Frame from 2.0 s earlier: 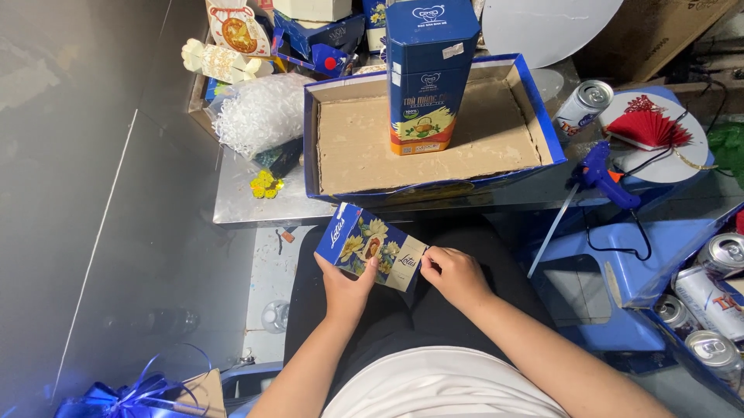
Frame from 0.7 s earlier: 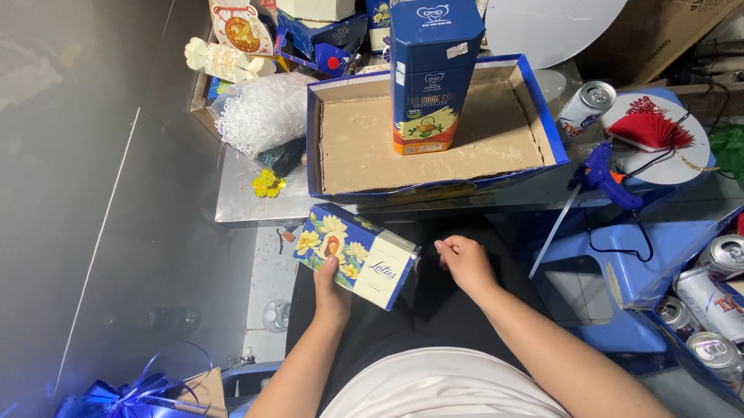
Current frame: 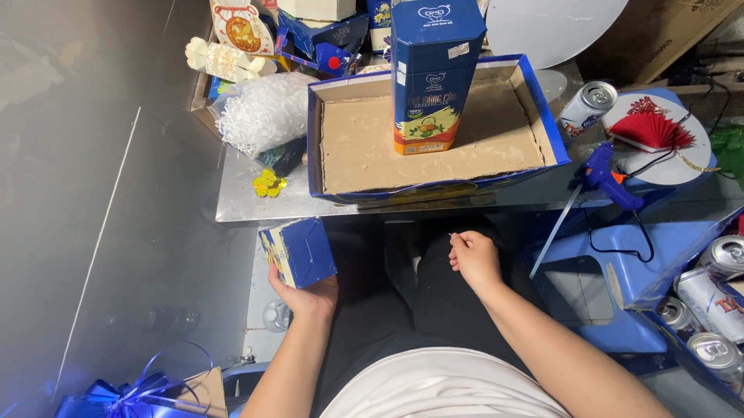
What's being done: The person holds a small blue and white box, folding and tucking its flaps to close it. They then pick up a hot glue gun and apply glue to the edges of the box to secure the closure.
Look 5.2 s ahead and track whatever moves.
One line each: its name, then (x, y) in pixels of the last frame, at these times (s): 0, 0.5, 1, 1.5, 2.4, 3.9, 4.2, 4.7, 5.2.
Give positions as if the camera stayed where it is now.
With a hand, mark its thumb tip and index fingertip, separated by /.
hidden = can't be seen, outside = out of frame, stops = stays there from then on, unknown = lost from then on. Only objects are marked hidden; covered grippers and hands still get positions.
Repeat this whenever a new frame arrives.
blue and white Lotus box: (298, 252) (327, 251) (343, 249) (360, 245) (375, 250) (365, 249) (364, 248) (365, 248) (347, 249)
left hand: (270, 259)/(295, 247) (300, 255)/(314, 239) (329, 252)/(312, 238) (355, 252)/(320, 239) (379, 270)/(353, 250) (367, 259)/(326, 242) (363, 257)/(325, 242) (366, 257)/(330, 242) (340, 249)/(313, 241)
right hand: (454, 238)/(449, 245) (432, 244)/(430, 254) (429, 243)/(429, 261) (417, 276)/(414, 278) (426, 275)/(431, 285) (428, 262)/(433, 273) (421, 267)/(426, 272) (421, 259)/(427, 271) (441, 243)/(439, 251)

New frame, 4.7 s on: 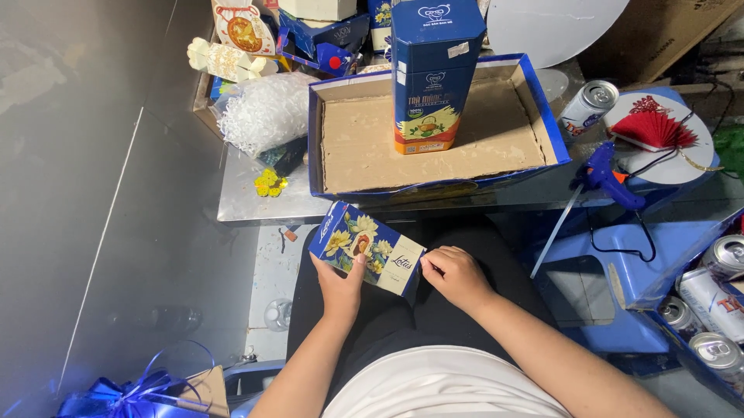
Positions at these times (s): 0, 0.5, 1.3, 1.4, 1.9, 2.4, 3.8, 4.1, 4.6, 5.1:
blue and white Lotus box: (366, 247) (348, 249) (298, 251) (298, 251) (300, 250) (344, 243) (405, 260) (403, 258) stops
left hand: (367, 256)/(332, 242) (341, 249)/(314, 241) (268, 262)/(291, 245) (269, 263)/(292, 246) (271, 262)/(290, 245) (321, 245)/(332, 232) (408, 293)/(385, 234) (405, 284)/(384, 247) (396, 278)/(385, 242) (396, 281)/(390, 243)
right hand: (423, 259)/(428, 271) (443, 242)/(440, 251) (455, 242)/(445, 238) (451, 242)/(444, 238) (449, 245)/(434, 228) (401, 303)/(398, 252) (408, 284)/(418, 238) (410, 278)/(420, 235) (419, 274)/(422, 231) (426, 275)/(425, 235)

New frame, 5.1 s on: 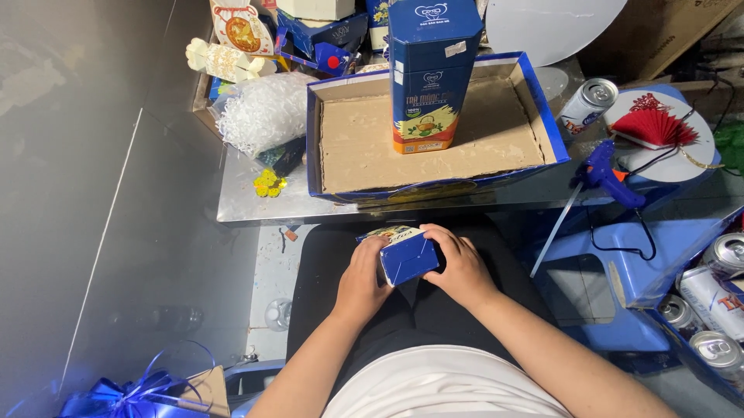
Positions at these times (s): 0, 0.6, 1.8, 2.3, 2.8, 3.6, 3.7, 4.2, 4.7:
right hand: (425, 275)/(424, 234) (426, 277)/(427, 239) (427, 276)/(427, 237) (426, 282)/(427, 241) (427, 280)/(431, 251) (429, 277)/(425, 239) (429, 278)/(425, 240) (424, 272)/(428, 249) (426, 268)/(419, 232)

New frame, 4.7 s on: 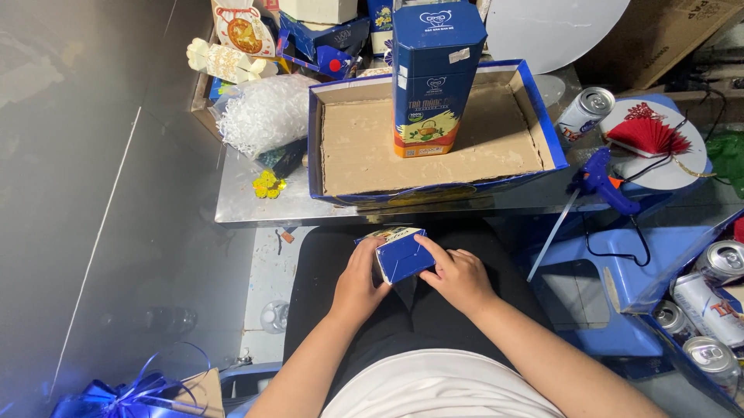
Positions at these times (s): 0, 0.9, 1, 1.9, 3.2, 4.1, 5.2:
blue and white Lotus box: (400, 253) (401, 255) (401, 254) (410, 260) (430, 280) (446, 298) (442, 281)
left hand: (393, 280)/(385, 242) (395, 282)/(388, 244) (394, 281)/(388, 243) (394, 292)/(398, 251) (430, 316)/(420, 278) (443, 339)/(449, 305) (398, 264)/(403, 264)
right hand: (424, 271)/(418, 235) (422, 279)/(433, 265) (420, 269)/(431, 259) (435, 246)/(435, 247) (440, 233)/(429, 228) (440, 245)/(428, 241) (455, 231)/(449, 230)

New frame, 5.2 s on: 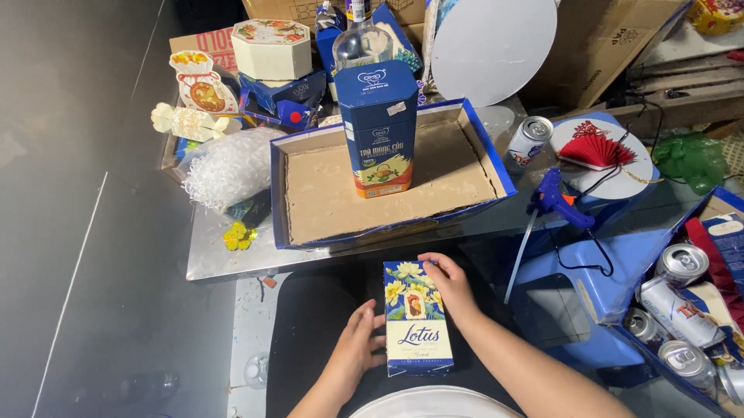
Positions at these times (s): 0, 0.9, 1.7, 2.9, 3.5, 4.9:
blue and white Lotus box: (417, 317) (375, 293) (410, 307) (414, 296) (392, 287) (365, 288)
blue hot glue gun: (556, 200) (556, 200) (556, 200) (550, 195) (568, 205) (481, 337)
left hand: (370, 307)/(377, 304) (354, 321)/(366, 302) (425, 344)/(392, 310) (425, 327)/(390, 299) (400, 310)/(373, 299) (369, 307)/(377, 303)
right hand: (424, 266)/(420, 264) (455, 292)/(432, 295) (481, 346)/(465, 271) (552, 217)/(569, 186) (571, 228)/(580, 208) (467, 331)/(469, 325)

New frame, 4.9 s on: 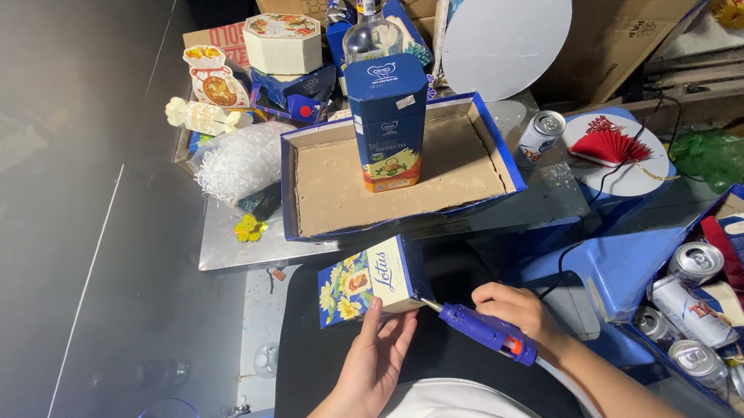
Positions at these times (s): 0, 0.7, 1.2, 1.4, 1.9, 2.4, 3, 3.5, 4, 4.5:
blue and white Lotus box: (372, 280) (376, 280) (376, 280) (375, 280) (374, 277) (375, 278) (376, 276) (386, 264) (445, 261) (442, 269)
blue hot glue gun: (486, 331) (483, 330) (482, 330) (483, 330) (491, 324) (490, 324) (491, 322) (560, 278) (606, 297) (572, 323)
left hand: (376, 299)/(384, 295) (378, 300)/(388, 297) (378, 300)/(386, 299) (374, 299)/(389, 296) (368, 297)/(390, 298) (367, 298)/(391, 299) (364, 296)/(392, 300) (400, 306)/(372, 279) (431, 314)/(398, 254) (405, 319)/(400, 261)
right hand: (473, 325)/(474, 318) (471, 325)/(475, 316) (470, 327)/(475, 320) (471, 324)/(472, 313) (475, 328)/(482, 319) (474, 329)/(480, 317) (481, 332)/(486, 313) (526, 279)/(530, 262) (556, 294)/(563, 290) (533, 314)/(533, 311)

